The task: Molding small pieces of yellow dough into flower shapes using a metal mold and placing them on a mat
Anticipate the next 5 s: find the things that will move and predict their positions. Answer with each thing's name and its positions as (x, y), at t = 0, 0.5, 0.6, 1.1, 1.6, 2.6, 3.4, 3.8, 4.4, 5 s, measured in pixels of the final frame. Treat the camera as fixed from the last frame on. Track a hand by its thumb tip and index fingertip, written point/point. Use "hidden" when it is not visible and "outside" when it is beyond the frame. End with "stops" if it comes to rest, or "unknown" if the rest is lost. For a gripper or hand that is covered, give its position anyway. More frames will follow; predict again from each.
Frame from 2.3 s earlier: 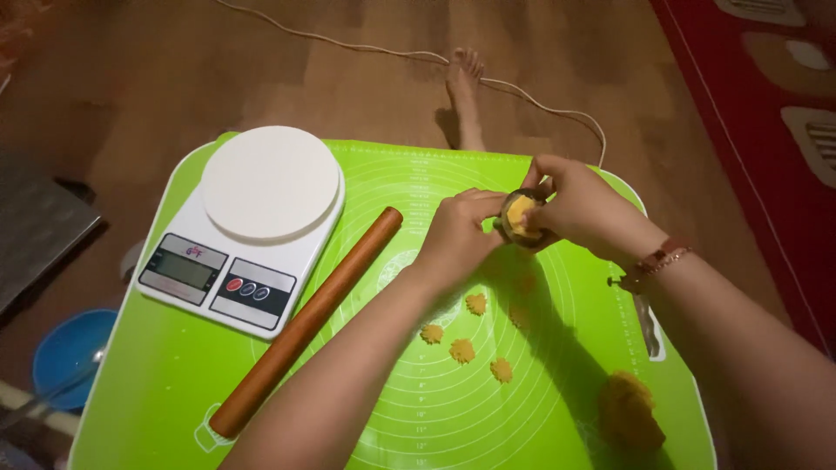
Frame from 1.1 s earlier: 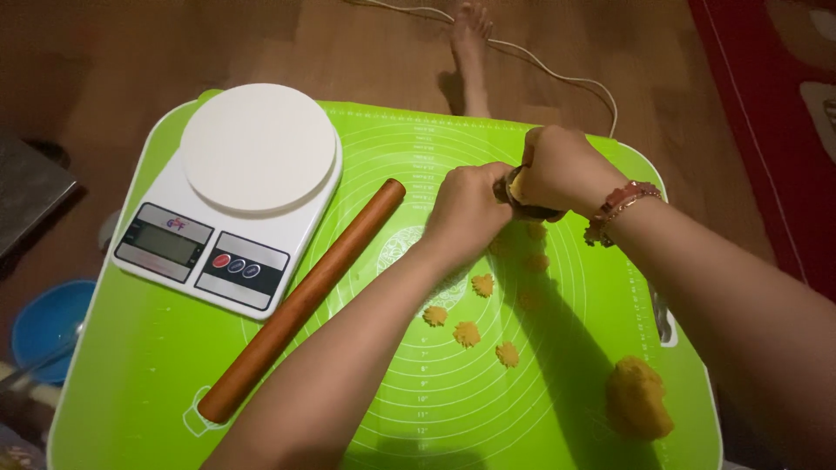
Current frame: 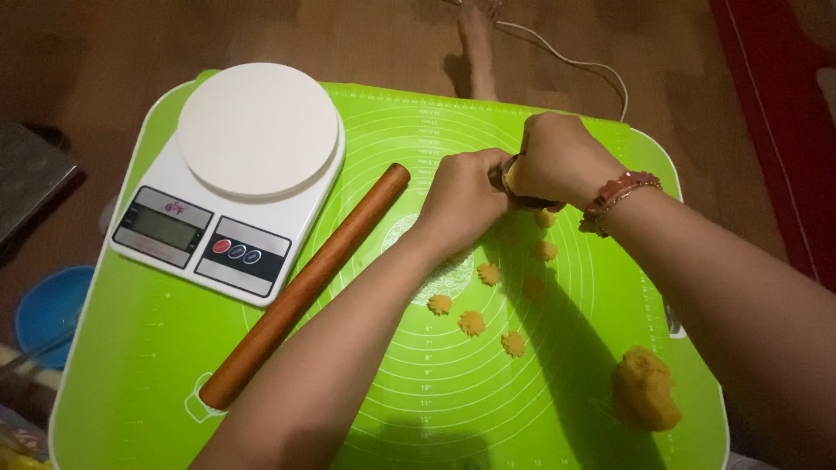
small metal dough mold: (524, 183) (528, 185) (527, 187) (531, 184) (564, 134) (395, 100) (343, 129) (357, 134) (352, 130) (428, 190)
left hand: (515, 192)/(524, 174) (508, 199)/(528, 176) (507, 200)/(527, 178) (521, 198)/(534, 176) (546, 167)/(540, 132) (405, 147)/(380, 107) (356, 174)/(346, 142) (366, 176)/(353, 141) (361, 176)/(348, 145) (422, 230)/(417, 190)
right hand: (522, 171)/(526, 192) (526, 174)/(535, 199) (519, 181)/(536, 202) (533, 173)/(535, 187) (574, 144)/(544, 140) (508, 206)/(504, 198) (548, 414)/(527, 396) (540, 401)/(528, 394) (381, 368)/(375, 370) (520, 292)/(521, 274)

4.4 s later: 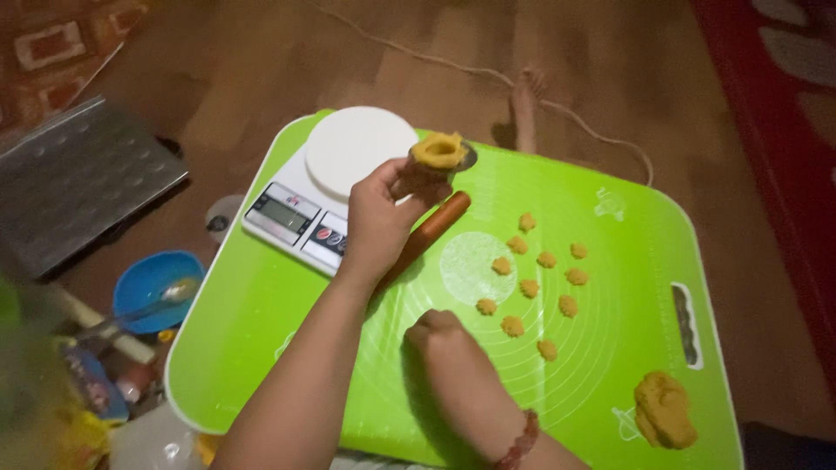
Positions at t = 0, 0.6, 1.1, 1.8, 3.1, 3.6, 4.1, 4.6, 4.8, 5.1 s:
small metal dough mold: (443, 158) (492, 209) (523, 246) (539, 269) (496, 230) (506, 232) stops
left hand: (444, 192)/(437, 169) (485, 238)/(483, 209) (511, 269)/(517, 237) (528, 278)/(541, 247) (509, 248)/(498, 207) (505, 246)/(500, 211) (506, 252)/(506, 216) (508, 251)/(506, 214) (509, 250)/(507, 216) (514, 260)/(512, 219)
right hand: (425, 364)/(421, 364) (561, 293)/(563, 280) (549, 249)/(529, 232) (543, 276)/(513, 245) (490, 239)/(491, 225) (524, 236)/(508, 205) (538, 232)/(527, 201) (531, 240)/(512, 233) (538, 230)/(511, 234) (543, 239)/(513, 233)

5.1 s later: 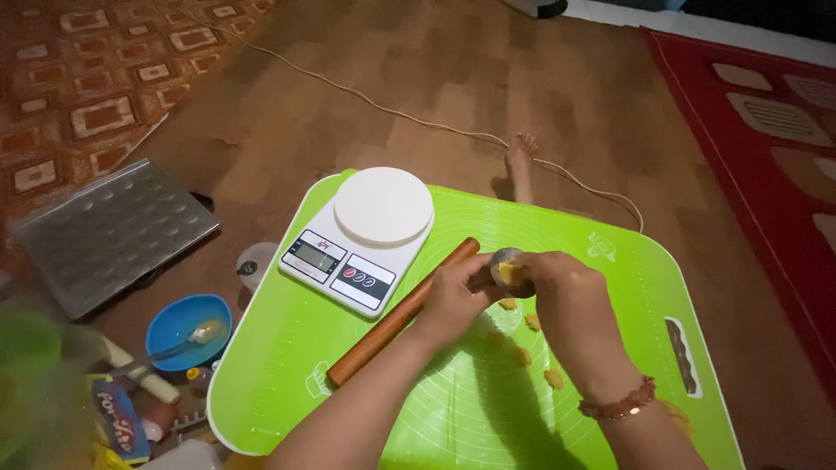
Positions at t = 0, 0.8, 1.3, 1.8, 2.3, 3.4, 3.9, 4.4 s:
small metal dough mold: (512, 272) (540, 261) (569, 247) (572, 252) (563, 259) (557, 266) stops
left hand: (517, 292)/(513, 256) (537, 284)/(531, 249) (577, 242)/(568, 239) (572, 253)/(564, 244) (556, 262)/(558, 252) (547, 269)/(547, 261) (551, 282)/(543, 270) (554, 264)/(540, 257)
right hand: (541, 272)/(515, 268) (542, 294)/(555, 237) (608, 245)/(573, 216) (581, 233)/(563, 225) (568, 248)/(559, 244) (565, 247)/(554, 242) (564, 255)/(549, 242) (560, 262)/(550, 248)

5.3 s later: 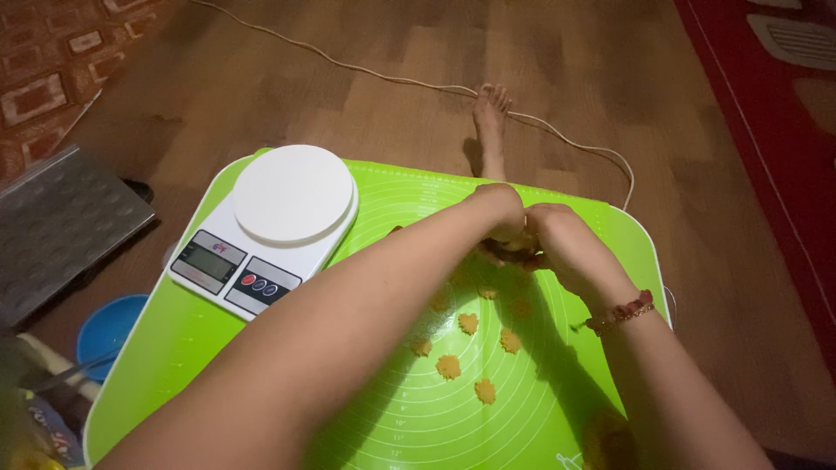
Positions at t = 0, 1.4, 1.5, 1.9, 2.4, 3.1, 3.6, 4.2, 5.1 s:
small metal dough mold: (516, 245) (516, 244) (515, 244) (552, 204) (307, 278) (380, 417) (417, 403) (384, 412) (395, 403)
left hand: (522, 237)/(505, 228) (525, 236)/(500, 226) (524, 229)/(501, 221) (560, 209)/(549, 214) (324, 283)/(337, 274) (387, 416)/(400, 384) (410, 404)/(443, 379) (392, 414)/(412, 390) (395, 414)/(384, 395)
right hand: (512, 237)/(500, 236) (523, 232)/(516, 240) (519, 237)/(514, 242) (562, 190)/(538, 191) (605, 273)/(592, 261) (397, 459)/(383, 399) (425, 405)/(419, 381) (385, 442)/(402, 376) (403, 443)/(410, 379)

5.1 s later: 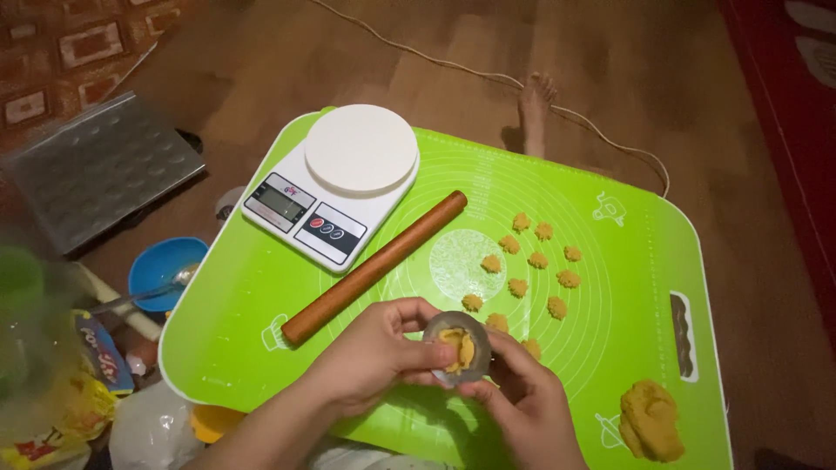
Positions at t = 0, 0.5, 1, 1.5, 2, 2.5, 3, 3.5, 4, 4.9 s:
small metal dough mold: (456, 349) (499, 304) (579, 255) (655, 255) (606, 257) (614, 262) (621, 265) (623, 267) (624, 270) (572, 253)
left hand: (459, 356)/(446, 339) (523, 329)/(503, 294) (594, 253)/(570, 252) (651, 255)/(639, 229) (600, 260)/(598, 241) (608, 260)/(608, 246) (618, 248)/(610, 242) (625, 240)/(608, 239) (635, 239)/(606, 239) (568, 242)/(572, 269)
right hand: (461, 385)/(467, 331) (499, 345)/(510, 298) (588, 292)/(596, 248) (698, 226)/(658, 205) (627, 240)/(622, 217) (642, 243)/(630, 224) (658, 248)/(645, 234) (664, 250)/(651, 233) (664, 249)/(652, 235) outside

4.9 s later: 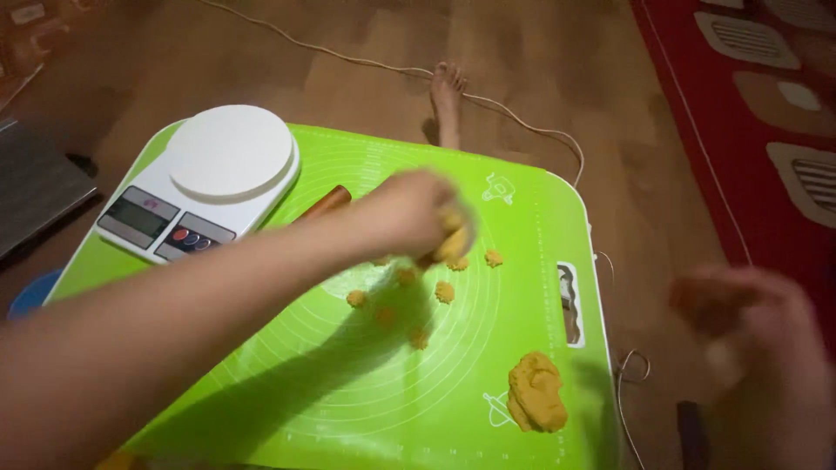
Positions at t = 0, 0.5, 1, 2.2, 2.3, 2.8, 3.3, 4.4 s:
small metal dough mold: (451, 232) (336, 389) (343, 394) (364, 406) (366, 400) (360, 399) (361, 411) (379, 410)
left hand: (448, 223)/(450, 249) (318, 396)/(360, 372) (326, 402)/(366, 373) (356, 376)/(390, 368) (360, 377)/(393, 367) (340, 374)/(385, 369) (332, 368)/(385, 383) (366, 401)/(392, 392)
right hand: (706, 283)/(690, 271) (514, 276)/(488, 245) (506, 270)/(505, 262) (376, 432)/(370, 393) (361, 449)/(356, 398) (375, 427)/(359, 392) (369, 423)/(372, 406) (377, 450)/(381, 389)

